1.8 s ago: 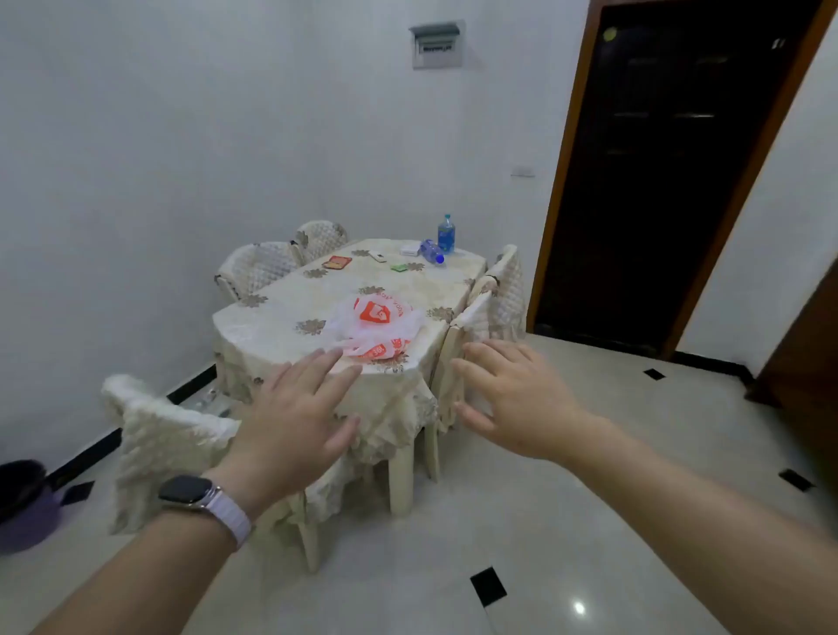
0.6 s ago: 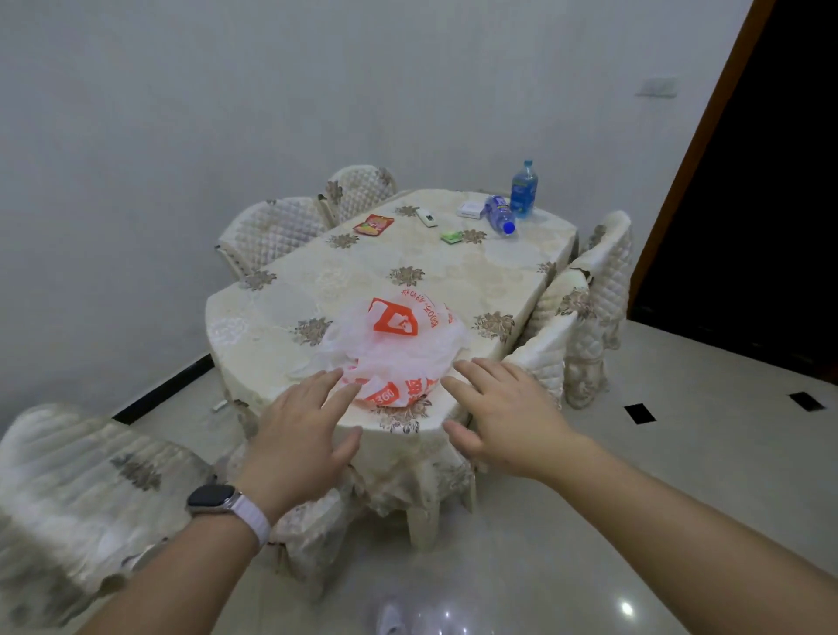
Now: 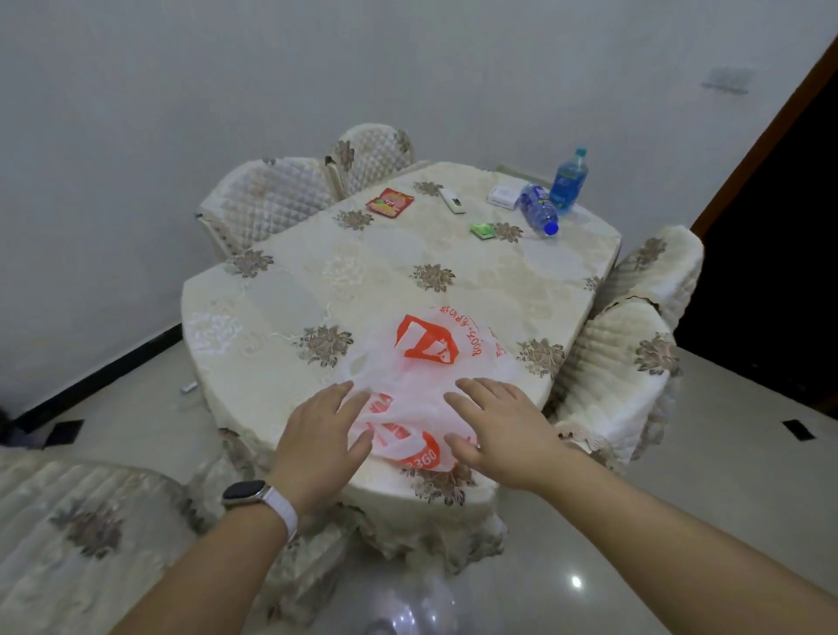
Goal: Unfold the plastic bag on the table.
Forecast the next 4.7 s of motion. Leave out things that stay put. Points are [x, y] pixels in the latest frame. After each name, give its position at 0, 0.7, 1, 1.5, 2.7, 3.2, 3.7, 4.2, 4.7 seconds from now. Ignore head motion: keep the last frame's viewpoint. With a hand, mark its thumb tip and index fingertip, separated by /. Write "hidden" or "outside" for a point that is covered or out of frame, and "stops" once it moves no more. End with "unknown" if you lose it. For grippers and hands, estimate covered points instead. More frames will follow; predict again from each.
white plastic bag with red print: [422, 384] [422, 384] [430, 379] [422, 380] [448, 359] [444, 377] [450, 356] [439, 347] [431, 359]
left hand: [368, 432]/[364, 397] [358, 402]/[344, 377] [357, 384]/[337, 368] [367, 374]/[359, 354] [404, 356]/[391, 332] [397, 383]/[390, 358] [394, 322]/[392, 332] [396, 325]/[385, 323] [376, 301]/[365, 315]
right hand: [450, 434]/[453, 400] [403, 406]/[395, 383] [400, 420]/[396, 392] [424, 361]/[426, 362] [495, 335]/[507, 314] [460, 371]/[452, 339] [472, 331]/[477, 329] [466, 310]/[467, 281] [481, 312]/[475, 310]

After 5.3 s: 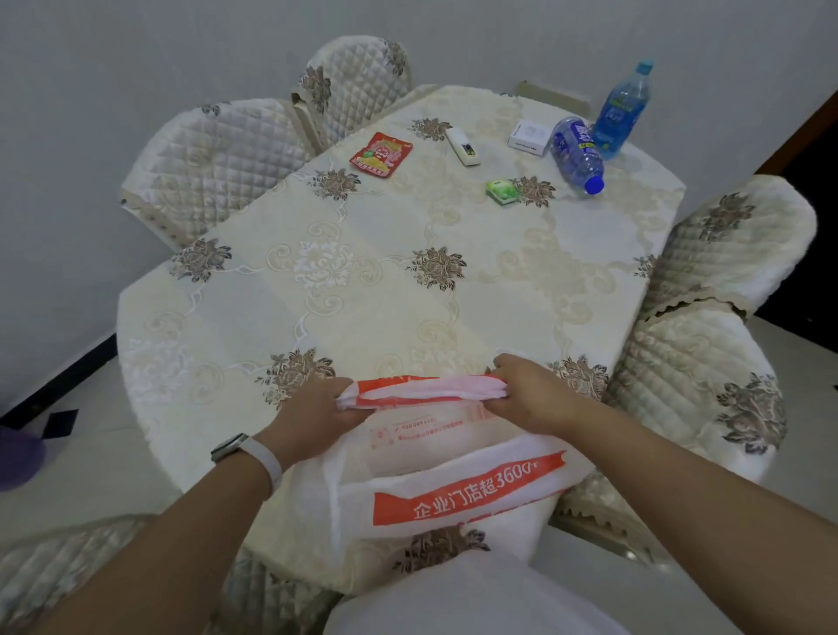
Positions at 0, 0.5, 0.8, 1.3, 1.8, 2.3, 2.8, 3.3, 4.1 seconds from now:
white plastic bag with red print: [435, 458] [433, 441] [436, 434] [454, 442] [419, 456] [359, 445] [362, 445] [341, 433] [357, 418]
left hand: [376, 404]/[352, 409] [366, 397]/[352, 367] [376, 413]/[376, 405] [401, 481]/[404, 434] [409, 482]/[398, 475] [356, 526]/[365, 489] [300, 509]/[307, 506] [391, 515]/[381, 465] [376, 526]/[366, 506]
right hand: [485, 400]/[501, 402] [471, 374]/[474, 373] [462, 368]/[468, 334] [466, 524]/[471, 484] [486, 514]/[494, 511] [437, 459]/[410, 418] [466, 436]/[469, 413] [412, 436]/[383, 406] [435, 340]/[422, 332]

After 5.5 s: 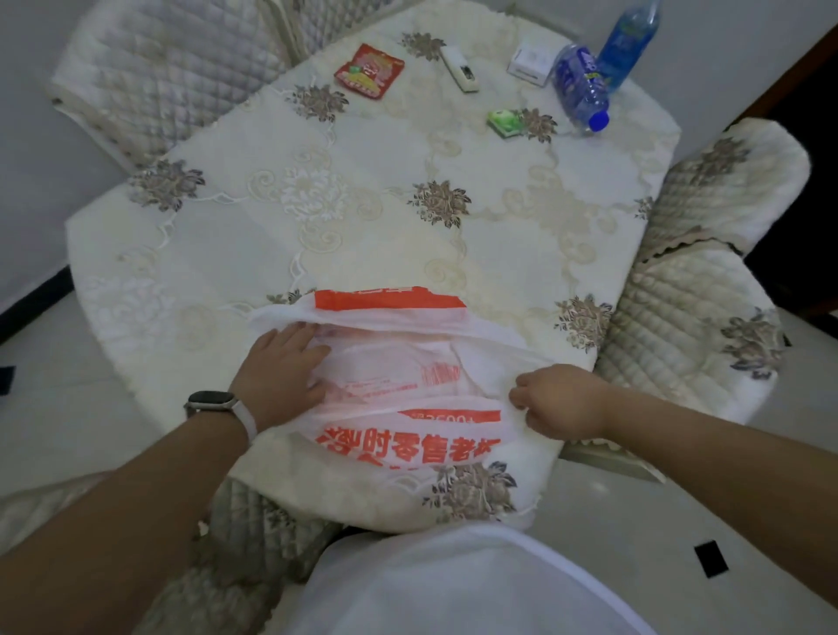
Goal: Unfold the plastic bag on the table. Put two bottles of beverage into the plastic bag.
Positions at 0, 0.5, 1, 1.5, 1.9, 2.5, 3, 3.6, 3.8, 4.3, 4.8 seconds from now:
white plastic bag with red print: [403, 377] [401, 366] [396, 364] [418, 341] [420, 366] [518, 323] stops
left hand: [321, 389]/[315, 367] [408, 471]/[414, 451] [428, 452]/[423, 445] [397, 442]/[387, 439] [411, 463]/[392, 437] [500, 423]/[489, 375] [762, 471]/[762, 420] outside outside outside outside
right hand: [531, 409]/[529, 404] [472, 342]/[453, 299] [462, 368]/[444, 345] [525, 375]/[528, 372] [514, 427]/[531, 402] [558, 399]/[568, 366] [830, 474]/[822, 422] outside outside outside outside

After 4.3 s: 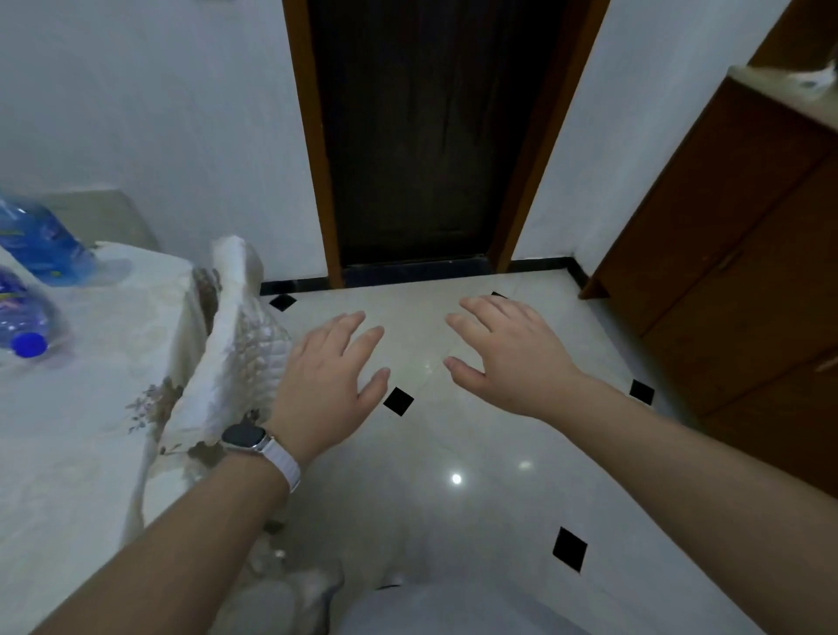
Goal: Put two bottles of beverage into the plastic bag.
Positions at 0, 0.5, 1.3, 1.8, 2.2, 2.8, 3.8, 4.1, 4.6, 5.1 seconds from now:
bottle with dark blue label and cap: [18, 314] [18, 314] [18, 314] [18, 314] outside outside [64, 342] [127, 366] [373, 460] outside
light blue beverage bottle: [39, 242] [39, 242] [39, 242] [39, 242] [39, 242] [13, 244] [12, 254] [42, 268] [225, 352] outside
left hand: [381, 371]/[372, 334] [340, 269]/[327, 247] [215, 219]/[190, 213] [80, 240]/[49, 248] [29, 269]/outside [32, 298]/outside [60, 269]/[18, 289] [120, 277]/[92, 302] [357, 364]/[367, 403] [428, 632]/outside
right hand: [449, 358]/[452, 318] [397, 250]/[396, 229] [256, 180]/[247, 178] [126, 184]/[115, 180] [62, 215]/[36, 193] [21, 239]/outside [42, 243]/outside [85, 256]/[0, 238] [276, 330]/[175, 322] outside

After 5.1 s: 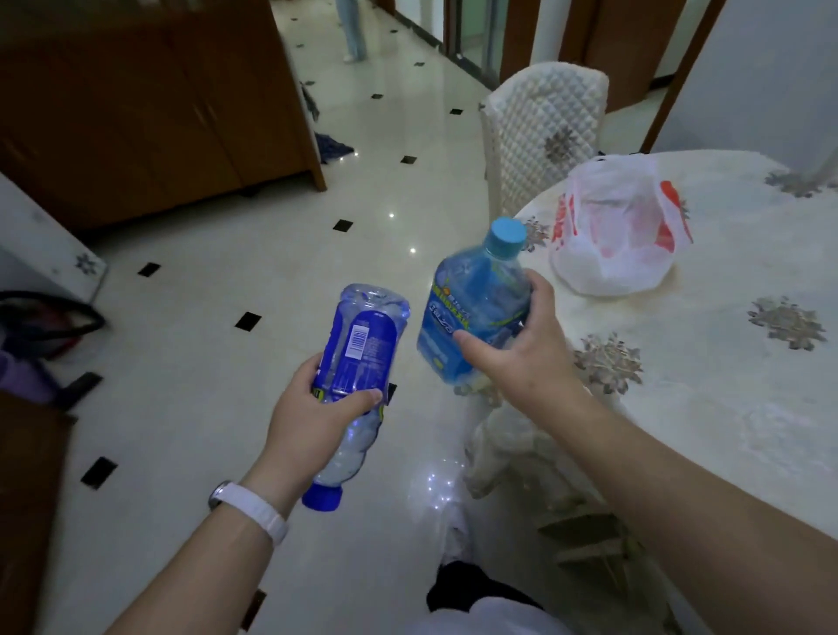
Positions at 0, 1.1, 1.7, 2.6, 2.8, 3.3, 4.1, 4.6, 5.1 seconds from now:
bottle with dark blue label and cap: [351, 386] [402, 166] [517, 147] [639, 190] [632, 200] [640, 226] [663, 229] [664, 222] [664, 217]
light blue beverage bottle: [474, 309] [477, 119] [596, 137] [624, 192] [611, 200] [610, 219] [638, 213] [631, 237] [631, 237]
left hand: [379, 397]/[353, 361] [399, 157]/[399, 134] [504, 142]/[522, 121] [614, 175]/[655, 172] [609, 185]/[648, 191] [618, 209]/[667, 216] [636, 217]/[688, 217] [634, 214]/[682, 212] [620, 186]/[647, 195]
right hand: [454, 334]/[502, 273] [451, 119]/[498, 100] [569, 130]/[624, 121] [611, 166]/[649, 188] [598, 182]/[631, 191] [598, 193]/[627, 220] [621, 197]/[654, 207] [617, 213]/[645, 238] [610, 201]/[630, 222]

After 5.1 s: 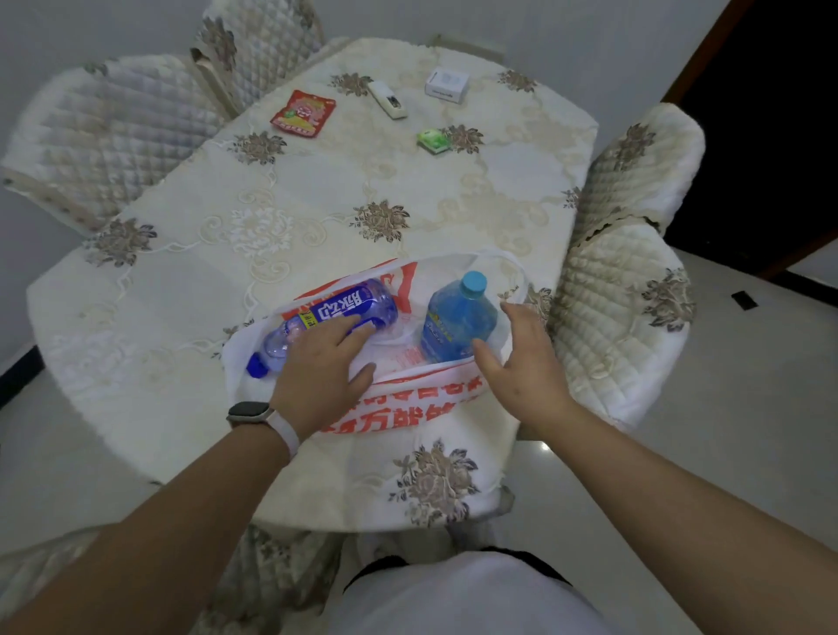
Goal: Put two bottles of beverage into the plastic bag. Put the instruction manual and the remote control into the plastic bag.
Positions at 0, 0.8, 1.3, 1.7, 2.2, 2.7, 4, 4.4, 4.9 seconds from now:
left hand: [371, 367]/[365, 331] [737, 459]/[722, 402] outside outside outside outside outside outside outside
right hand: [478, 339]/[505, 301] [803, 470]/[779, 425] outside outside outside outside outside outside outside

